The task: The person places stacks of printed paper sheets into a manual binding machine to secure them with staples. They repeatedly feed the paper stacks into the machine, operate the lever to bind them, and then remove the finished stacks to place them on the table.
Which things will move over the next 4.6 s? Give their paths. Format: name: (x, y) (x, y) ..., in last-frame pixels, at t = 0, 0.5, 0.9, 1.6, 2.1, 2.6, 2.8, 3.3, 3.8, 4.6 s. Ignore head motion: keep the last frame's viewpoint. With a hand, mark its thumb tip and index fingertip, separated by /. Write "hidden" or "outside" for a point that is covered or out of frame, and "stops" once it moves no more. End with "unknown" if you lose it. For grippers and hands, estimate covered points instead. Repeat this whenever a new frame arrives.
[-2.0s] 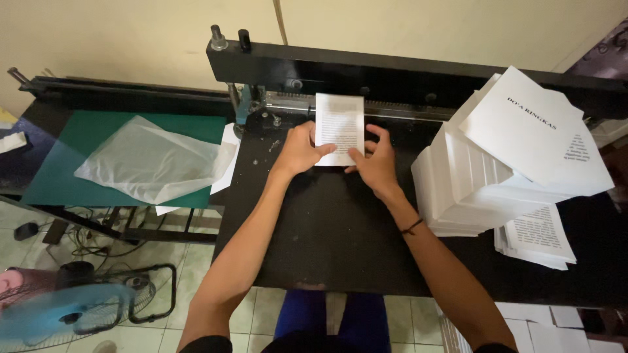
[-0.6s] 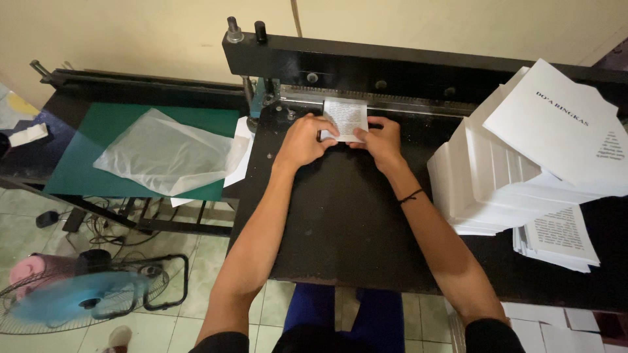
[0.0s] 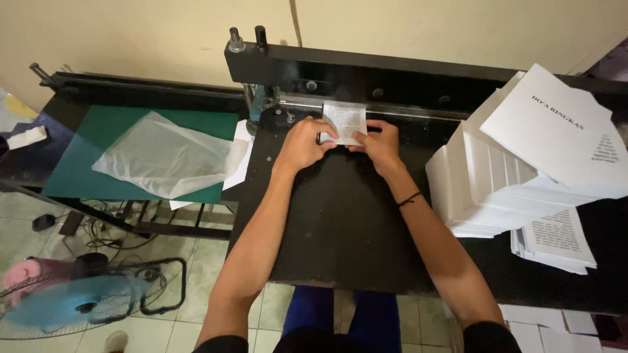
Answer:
bundle of printed text pages: (344, 124) (345, 135) (353, 116) (556, 316) (581, 231) (554, 230) stops
paper bundle with DO'A RINGKAS title page: (548, 123) (548, 123) (548, 123) (548, 123) (548, 123) (548, 123) (539, 109) (364, 146) (361, 132) (362, 124)
left hand: (334, 147)/(336, 141) (340, 127)/(329, 110) (343, 120)/(343, 106) (417, 204)/(421, 201) (411, 190)/(413, 187) (408, 189)/(407, 191) (406, 191)/(406, 193) (345, 112)/(362, 122) (357, 133)/(351, 118) (352, 145)/(352, 120)
right hand: (354, 133)/(368, 122) (353, 142)/(358, 135) (354, 136)/(364, 107) (546, 314)/(575, 286) (559, 218)/(567, 207) (515, 168)/(554, 124) (519, 148)/(535, 107) (375, 181)/(355, 165) (367, 144)/(382, 127) (364, 148)/(372, 127)

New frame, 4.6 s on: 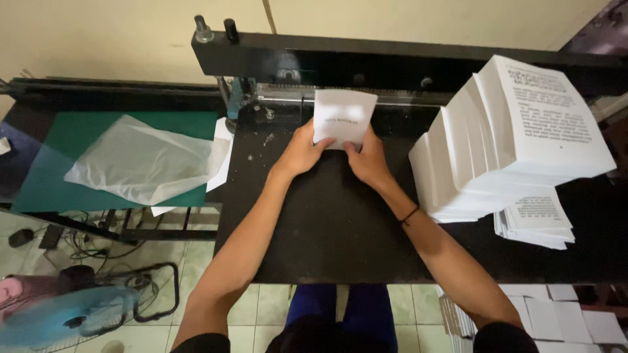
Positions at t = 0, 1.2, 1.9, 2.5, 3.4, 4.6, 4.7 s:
paper bundle with DO'A RINGKAS title page: (342, 120) (327, 121) (335, 126) (340, 128) (331, 129) (326, 119) (327, 124)
left hand: (334, 142)/(332, 117) (331, 149)/(331, 143) (333, 124)/(321, 109) (334, 133)/(325, 123) (325, 142)/(306, 128) (322, 145)/(320, 140) (323, 140)/(318, 134)
right hand: (345, 144)/(352, 122) (339, 133)/(351, 119) (340, 150)/(336, 126) (339, 142)/(341, 128) (337, 148)/(355, 127) (333, 131)/(346, 116) (332, 140)/(345, 122)

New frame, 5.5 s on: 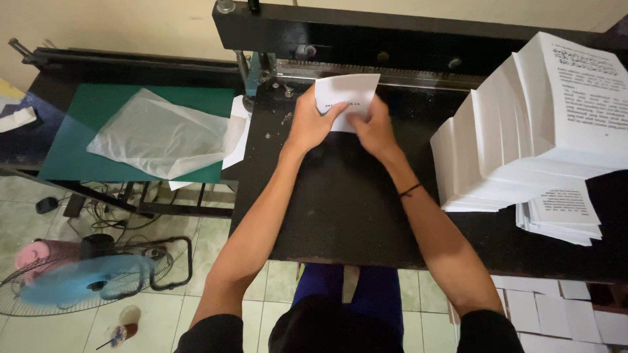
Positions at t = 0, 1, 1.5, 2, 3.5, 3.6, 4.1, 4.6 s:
left hand: (349, 102)/(337, 90) (344, 115)/(315, 88) (346, 138)/(345, 123) (349, 133)/(349, 126) (333, 122)/(334, 121) (333, 122)/(334, 121) (339, 123)/(339, 117) (341, 122)/(341, 117)
right hand: (346, 116)/(349, 101) (361, 124)/(375, 97) (354, 118)/(368, 100) (363, 112)/(377, 95) (355, 115)/(366, 88) stops

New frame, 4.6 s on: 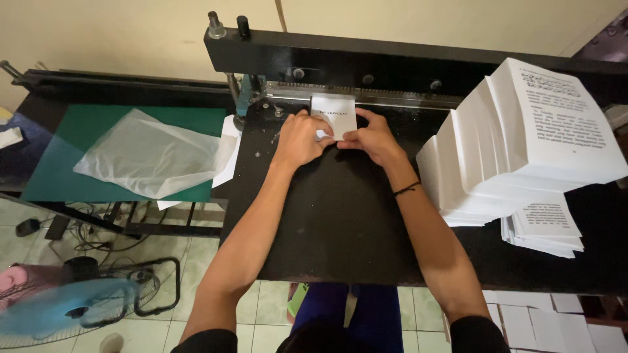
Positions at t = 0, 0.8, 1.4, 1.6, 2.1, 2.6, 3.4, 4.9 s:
paper bundle with DO'A RINGKAS title page: (334, 117) (334, 118) (337, 126) (342, 114) (334, 109) (335, 101) outside (565, 209)
left hand: (330, 142)/(331, 137) (329, 142)/(329, 138) (330, 123)/(326, 120) (324, 104)/(300, 85) (323, 104)/(328, 103) (313, 104)/(306, 83) (378, 152)/(381, 138) (379, 142)/(377, 132)
right hand: (342, 135)/(354, 109) (343, 135)/(355, 109) (346, 138)/(353, 125) (349, 141)/(345, 124) (335, 125)/(352, 93) (344, 115)/(333, 98) outside (567, 157)/(544, 151)

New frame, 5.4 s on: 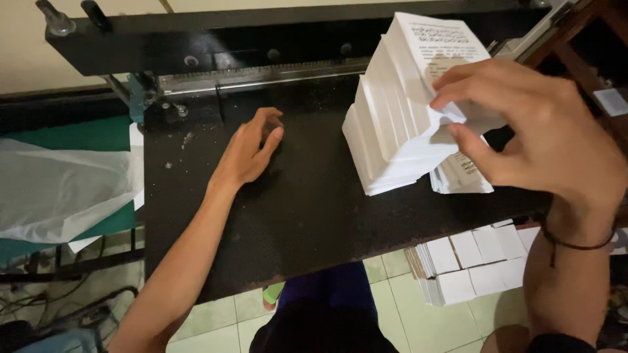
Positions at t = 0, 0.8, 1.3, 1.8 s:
bundle of pages with Arabic and Latin text: (446, 61) (499, 50) (229, 83) (271, 106)
left hand: (281, 129)/(281, 116) (285, 134)/(290, 127) (192, 117)/(211, 75) (265, 122)/(248, 101)
right hand: (451, 124)/(437, 108) (510, 72)/(515, 45) (239, 148)/(215, 134) (269, 121)/(284, 94)

